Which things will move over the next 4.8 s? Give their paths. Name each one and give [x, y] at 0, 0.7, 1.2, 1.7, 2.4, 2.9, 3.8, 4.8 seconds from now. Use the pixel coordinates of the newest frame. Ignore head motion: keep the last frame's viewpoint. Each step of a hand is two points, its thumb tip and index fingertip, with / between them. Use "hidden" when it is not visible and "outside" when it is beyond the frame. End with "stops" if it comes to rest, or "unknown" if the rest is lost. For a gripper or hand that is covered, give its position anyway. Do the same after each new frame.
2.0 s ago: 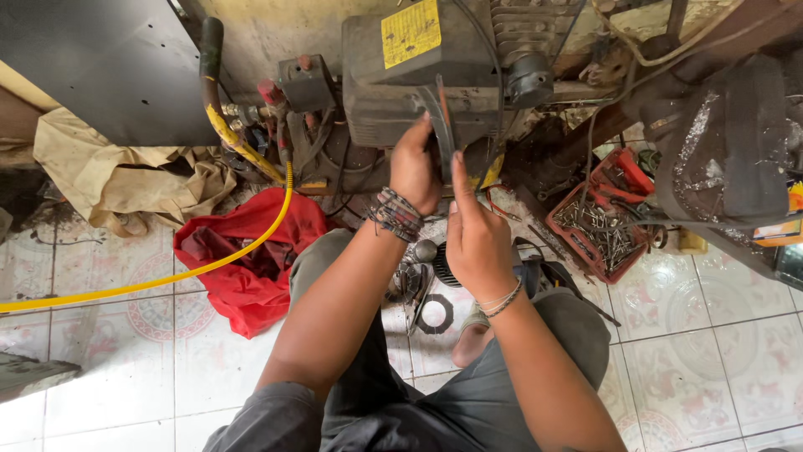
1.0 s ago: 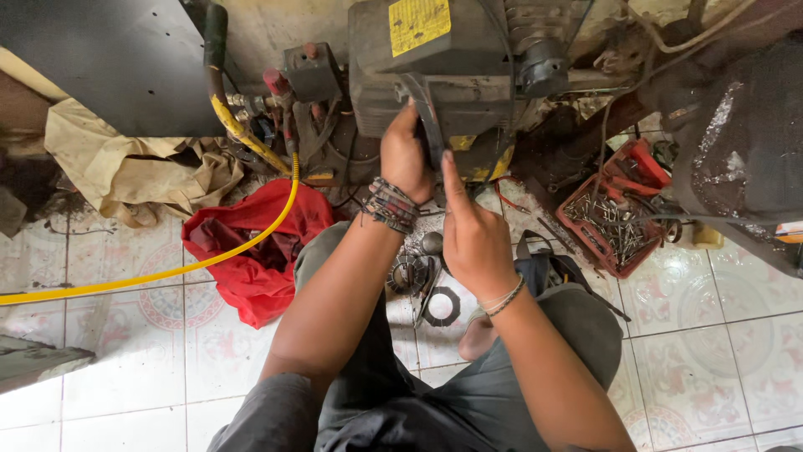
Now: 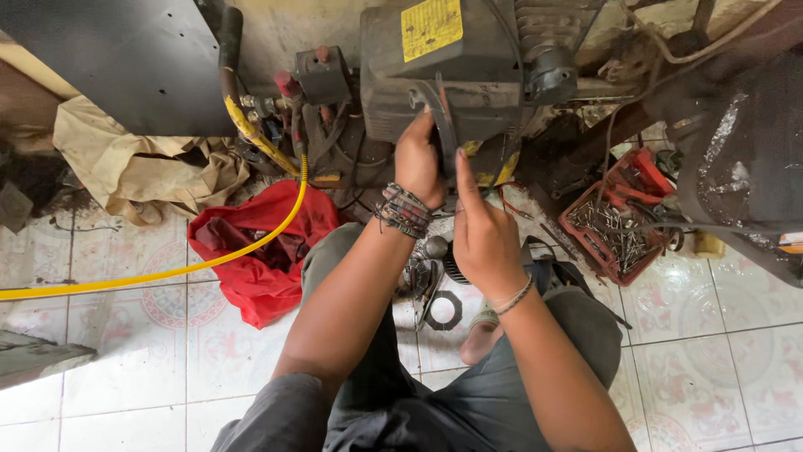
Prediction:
curved gray brake shoe: [443, 124] [451, 125] [443, 125] [428, 117] [432, 121] [420, 116] [442, 130] [420, 121]
orange hacksaw blade: [453, 136] [457, 125] [449, 126] [439, 128] [443, 123] [434, 140] [453, 118] [437, 145]
left hand: [435, 104]/[460, 107] [442, 121]/[461, 114] [438, 112]/[454, 117] [421, 92]/[442, 94] [433, 105]/[452, 108] [412, 98]/[439, 100] [436, 117]/[457, 122] [416, 109]/[443, 115]
right hand: [468, 207]/[456, 154] [464, 192]/[459, 141] [459, 194]/[450, 137] [456, 194]/[445, 142] [458, 192]/[448, 137] [452, 205]/[441, 154] [458, 192]/[453, 135] [451, 209]/[440, 155]

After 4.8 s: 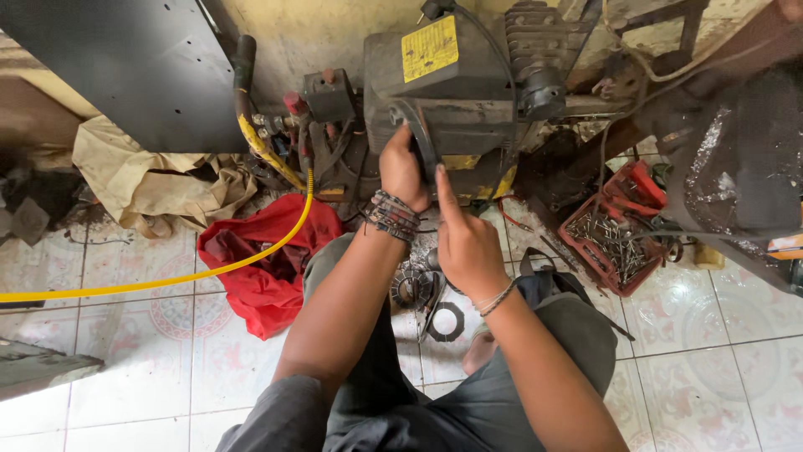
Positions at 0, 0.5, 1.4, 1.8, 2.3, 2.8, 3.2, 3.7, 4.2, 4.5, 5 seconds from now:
curved gray brake shoe: [422, 137] [443, 140] [424, 135] [418, 135] [432, 138] [440, 140] [437, 140] [428, 136] [441, 141] [424, 136] [429, 134]
orange hacksaw blade: [437, 158] [449, 130] [436, 153] [432, 158] [442, 142] [450, 141] [447, 145] [441, 155] [449, 140] [438, 156] [441, 146]
left hand: [418, 126]/[443, 131] [435, 134]/[457, 134] [411, 126]/[433, 127] [401, 123]/[425, 123] [430, 136]/[443, 128] [431, 138]/[453, 137] [426, 134]/[447, 127] [423, 133]/[440, 120] [433, 142]/[451, 131] [413, 126]/[438, 128] [422, 125]/[442, 136]
right hand: [452, 218]/[440, 168] [464, 196]/[454, 143] [452, 213]/[439, 165] [451, 219]/[437, 170] [456, 203]/[447, 153] [464, 205]/[455, 155] [463, 209]/[453, 159] [460, 216]/[447, 166] [461, 202]/[454, 152] [456, 217]/[445, 169] [455, 204]/[446, 156]

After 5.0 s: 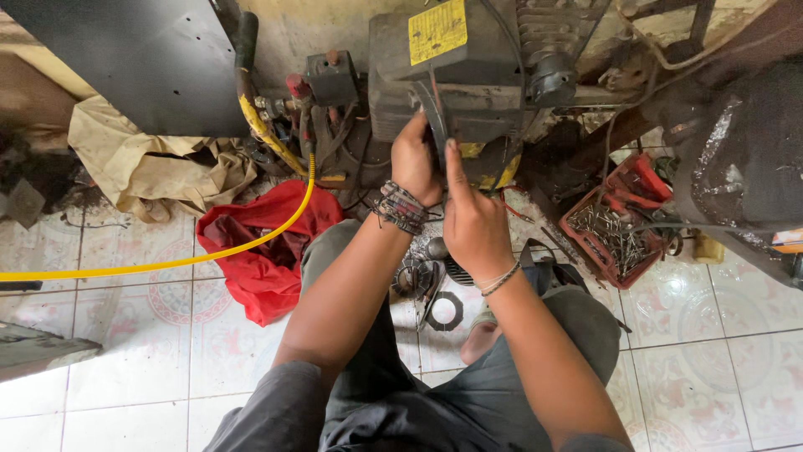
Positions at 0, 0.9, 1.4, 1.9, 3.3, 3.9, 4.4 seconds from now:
orange hacksaw blade: [447, 132] [442, 152] [446, 136] [454, 128] [456, 127] [441, 149] [447, 134]
left hand: [427, 110]/[447, 122] [418, 108]/[439, 109] [424, 109]/[451, 112] [434, 112]/[457, 116] [437, 124]/[462, 121] [414, 112]/[437, 102] [423, 114]/[445, 105]
right hand: [459, 191]/[452, 142] [456, 210]/[447, 163] [462, 197]/[453, 149] [466, 192]/[459, 144] [464, 191]/[459, 139] [456, 206]/[445, 158] [460, 193]/[452, 146]

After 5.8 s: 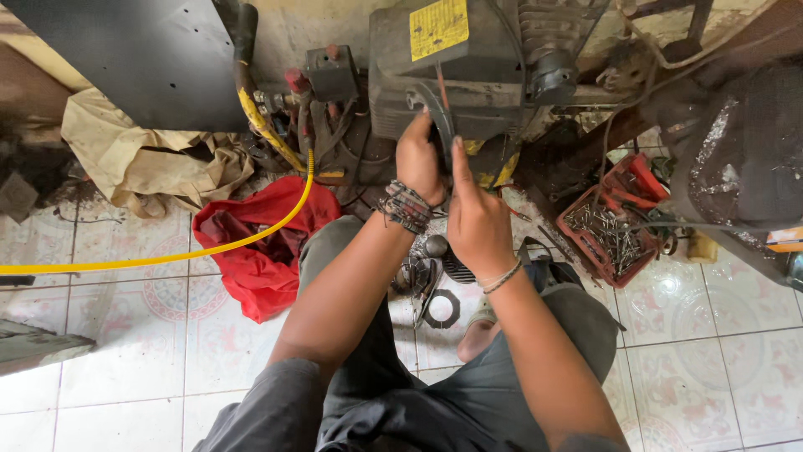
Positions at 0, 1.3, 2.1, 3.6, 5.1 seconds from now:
curved gray brake shoe: [440, 119] [426, 119] [429, 120] [445, 126] [409, 110]
orange hacksaw blade: [453, 128] [443, 144] [445, 142] [458, 125] [468, 129]
left hand: [435, 127]/[448, 110] [413, 113]/[432, 104] [416, 115]/[439, 105] [437, 123]/[457, 116] [402, 91]/[410, 97]
right hand: [466, 192]/[461, 142] [458, 203]/[447, 156] [462, 201]/[451, 154] [469, 188]/[462, 136] [466, 195]/[476, 156]

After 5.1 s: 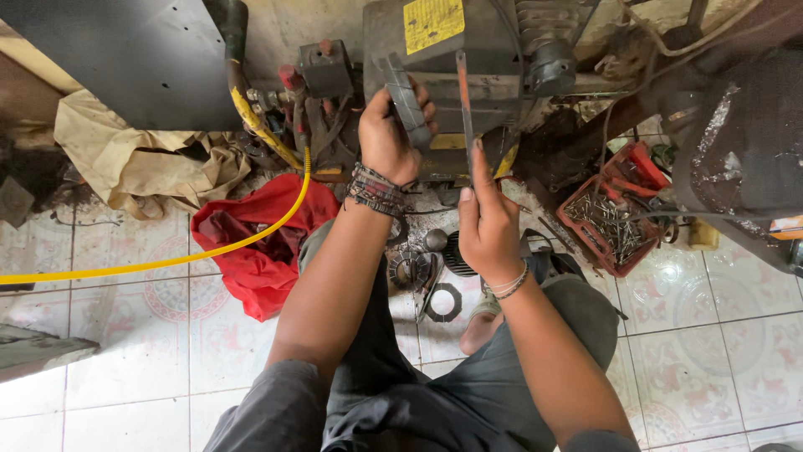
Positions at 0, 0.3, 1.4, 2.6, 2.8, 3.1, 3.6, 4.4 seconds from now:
curved gray brake shoe: [406, 104] [411, 105] [481, 108] [440, 116] [439, 115] [447, 119] [437, 118] [435, 114]
orange hacksaw blade: [468, 123] [474, 123] [519, 127] [460, 141] [458, 141] [460, 133] [455, 142] [453, 140]
left hand: [399, 86]/[407, 91] [405, 86]/[414, 97] [478, 134]/[465, 141] [426, 98]/[450, 112] [423, 96]/[447, 112] [434, 103]/[456, 107] [421, 104]/[447, 100] [424, 114]/[436, 91]
right hand: [467, 191]/[476, 150] [472, 193]/[483, 148] [516, 172]/[525, 126] [457, 204]/[464, 154] [456, 206]/[462, 155] [469, 197]/[467, 148] [469, 205]/[460, 154] [467, 201]/[459, 154]

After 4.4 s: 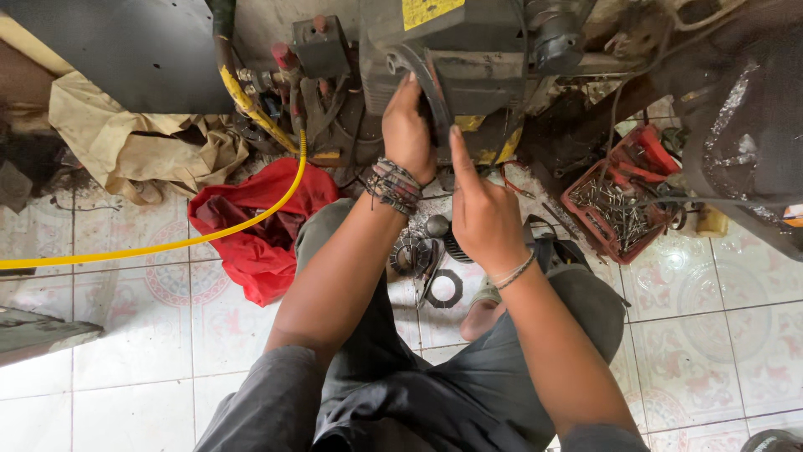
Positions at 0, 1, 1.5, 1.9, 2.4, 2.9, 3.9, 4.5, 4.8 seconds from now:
curved gray brake shoe: [432, 93] [446, 100] [434, 99] [433, 97] [441, 96] [432, 99] [445, 103] [431, 102] [422, 96]
orange hacksaw blade: [449, 119] [459, 102] [451, 122] [449, 121] [451, 91] [446, 114] [457, 93] [448, 116] [442, 127]
left hand: [420, 92]/[433, 68] [435, 105]/[453, 86] [418, 96]/[440, 78] [419, 97]/[440, 79] [435, 97]/[455, 82] [413, 98]/[435, 74] [437, 100]/[459, 87] [415, 95]/[440, 79] [412, 82]/[435, 67]
right hand: [464, 184]/[455, 134] [477, 169]/[465, 116] [468, 185]/[452, 131] [465, 184]/[451, 131] [469, 160]/[457, 104] [463, 179]/[450, 125] [470, 163]/[458, 104] [465, 180]/[449, 126] [460, 188]/[445, 138]

